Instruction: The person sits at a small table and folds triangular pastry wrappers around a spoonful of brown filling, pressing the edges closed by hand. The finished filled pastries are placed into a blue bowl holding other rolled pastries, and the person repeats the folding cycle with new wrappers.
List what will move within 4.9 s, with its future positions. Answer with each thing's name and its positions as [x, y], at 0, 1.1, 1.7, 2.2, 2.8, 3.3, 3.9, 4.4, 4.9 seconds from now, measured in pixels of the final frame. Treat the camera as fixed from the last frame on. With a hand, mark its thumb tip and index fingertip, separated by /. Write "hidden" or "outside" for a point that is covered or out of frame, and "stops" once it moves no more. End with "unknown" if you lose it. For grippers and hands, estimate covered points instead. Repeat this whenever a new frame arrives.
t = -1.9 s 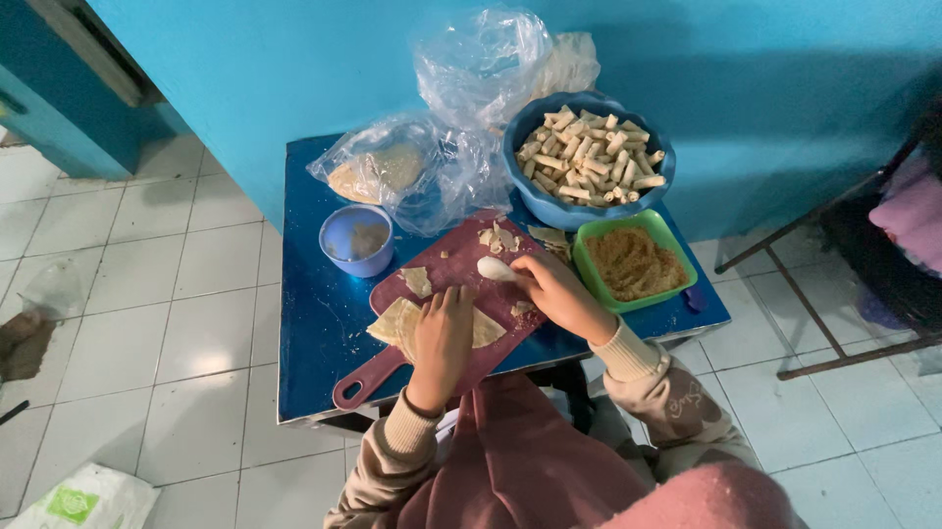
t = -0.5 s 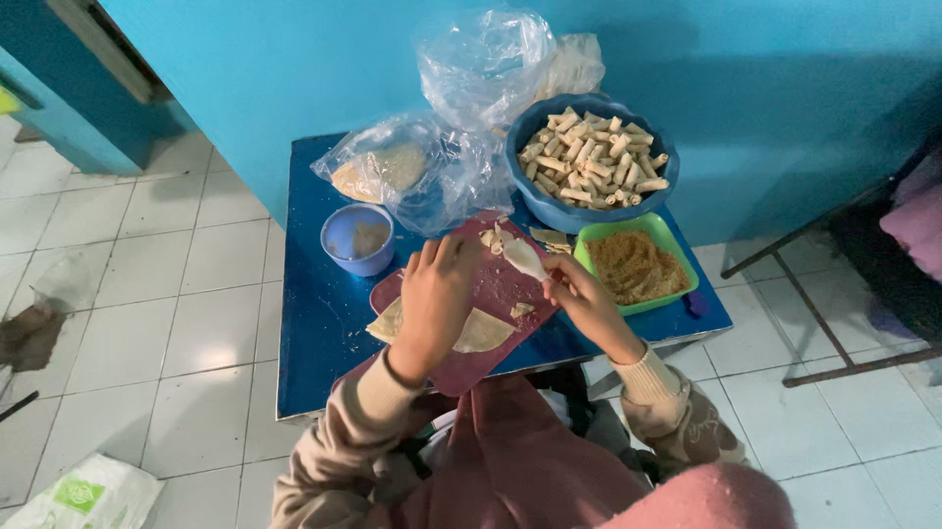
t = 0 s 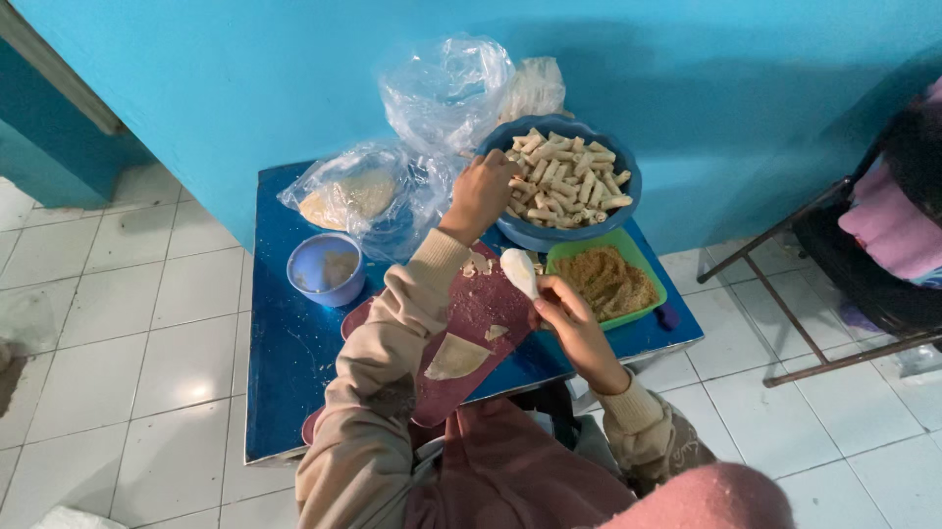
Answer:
white plastic spoon: [521, 273] [512, 288] [502, 298] [503, 299] [508, 294] [515, 284] [502, 292] [498, 295] [505, 303]
small rolled pastry: hidden [472, 310] [480, 316] [478, 314] [477, 313] [477, 319] [476, 325] [482, 325] [488, 267]
left hand: [509, 183]/[525, 170] [465, 323]/[473, 299] [470, 324]/[473, 301] [471, 323]/[477, 302] [469, 322]/[478, 303] [474, 327]/[480, 309] [472, 327]/[475, 314] [471, 323]/[474, 310] [480, 273]/[483, 260]
right hand: [539, 299]/[526, 293] [536, 309]/[515, 299] [536, 316]/[502, 307] [542, 310]/[501, 305] [545, 310]/[507, 300] [549, 308]/[517, 294] [527, 315]/[505, 306] [524, 318]/[502, 309] [538, 327]/[513, 316]

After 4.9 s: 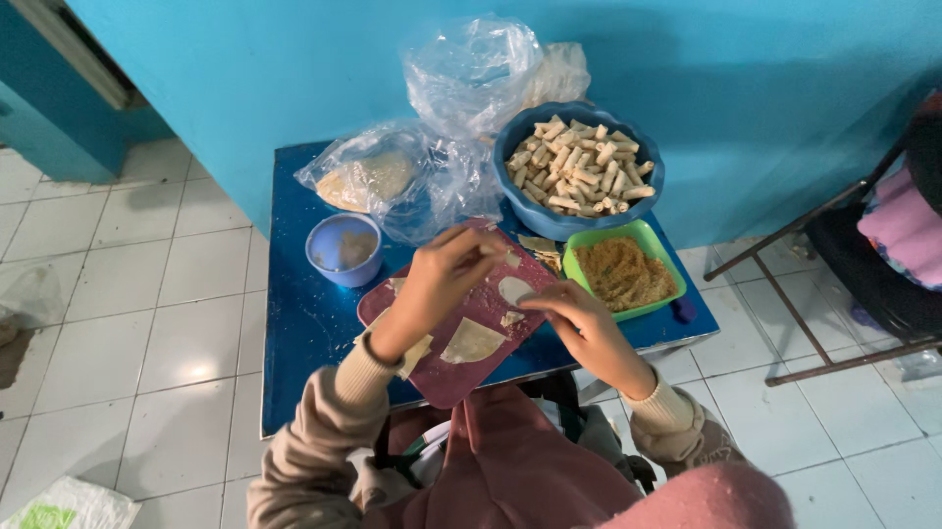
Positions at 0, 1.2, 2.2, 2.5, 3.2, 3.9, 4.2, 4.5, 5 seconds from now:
white plastic spoon: [518, 291] [497, 304] [479, 304] [472, 308] [512, 277] [422, 267] [428, 264] [432, 269] [437, 278]
small blue plastic cup: [344, 248] [344, 248] [344, 248] [344, 248] [344, 248] [347, 245] [389, 254] [435, 278] [439, 285]
left hand: [495, 260]/[499, 247] [442, 342]/[453, 324] [467, 366]/[473, 350] [466, 365]/[470, 351] [468, 365]/[471, 346] [387, 258]/[292, 218] [414, 285]/[356, 243] [456, 311]/[434, 282] [449, 333]/[434, 300]
right hand: [550, 316]/[525, 304] [522, 320]/[510, 306] [516, 330]/[486, 307] [497, 335]/[477, 315] [533, 306]/[519, 285] [446, 283]/[431, 263] [456, 283]/[437, 264] [461, 295]/[444, 262] [458, 321]/[446, 301]

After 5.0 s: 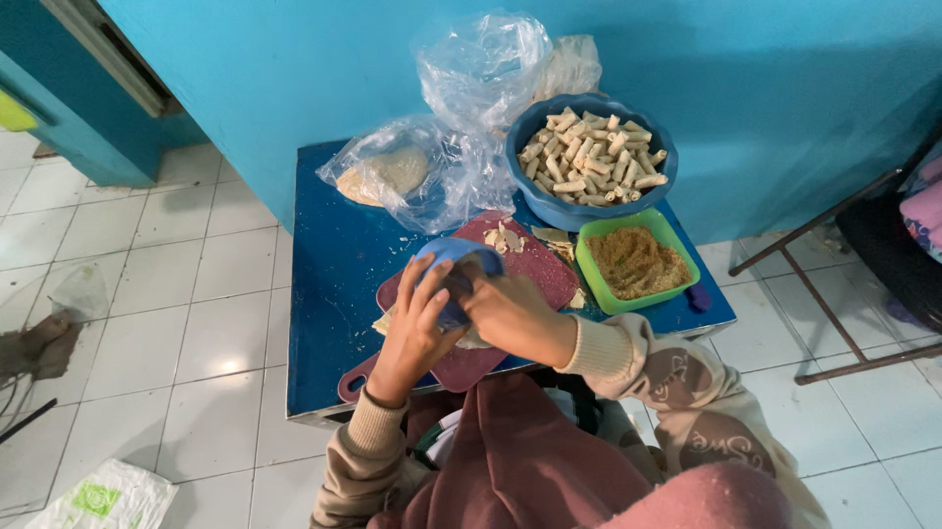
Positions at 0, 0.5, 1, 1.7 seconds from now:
white plastic spoon: [453, 270] [458, 278] [496, 301] [498, 296]
small blue plastic cup: [453, 276] [444, 268] [373, 248] [358, 257]
left hand: [465, 325]/[449, 292] [459, 302]/[431, 269] [412, 267]/[352, 228] [476, 338]/[445, 290]
right hand: [473, 313]/[462, 293] [484, 289]/[472, 278] [519, 319]/[496, 312] [524, 313]/[504, 302]

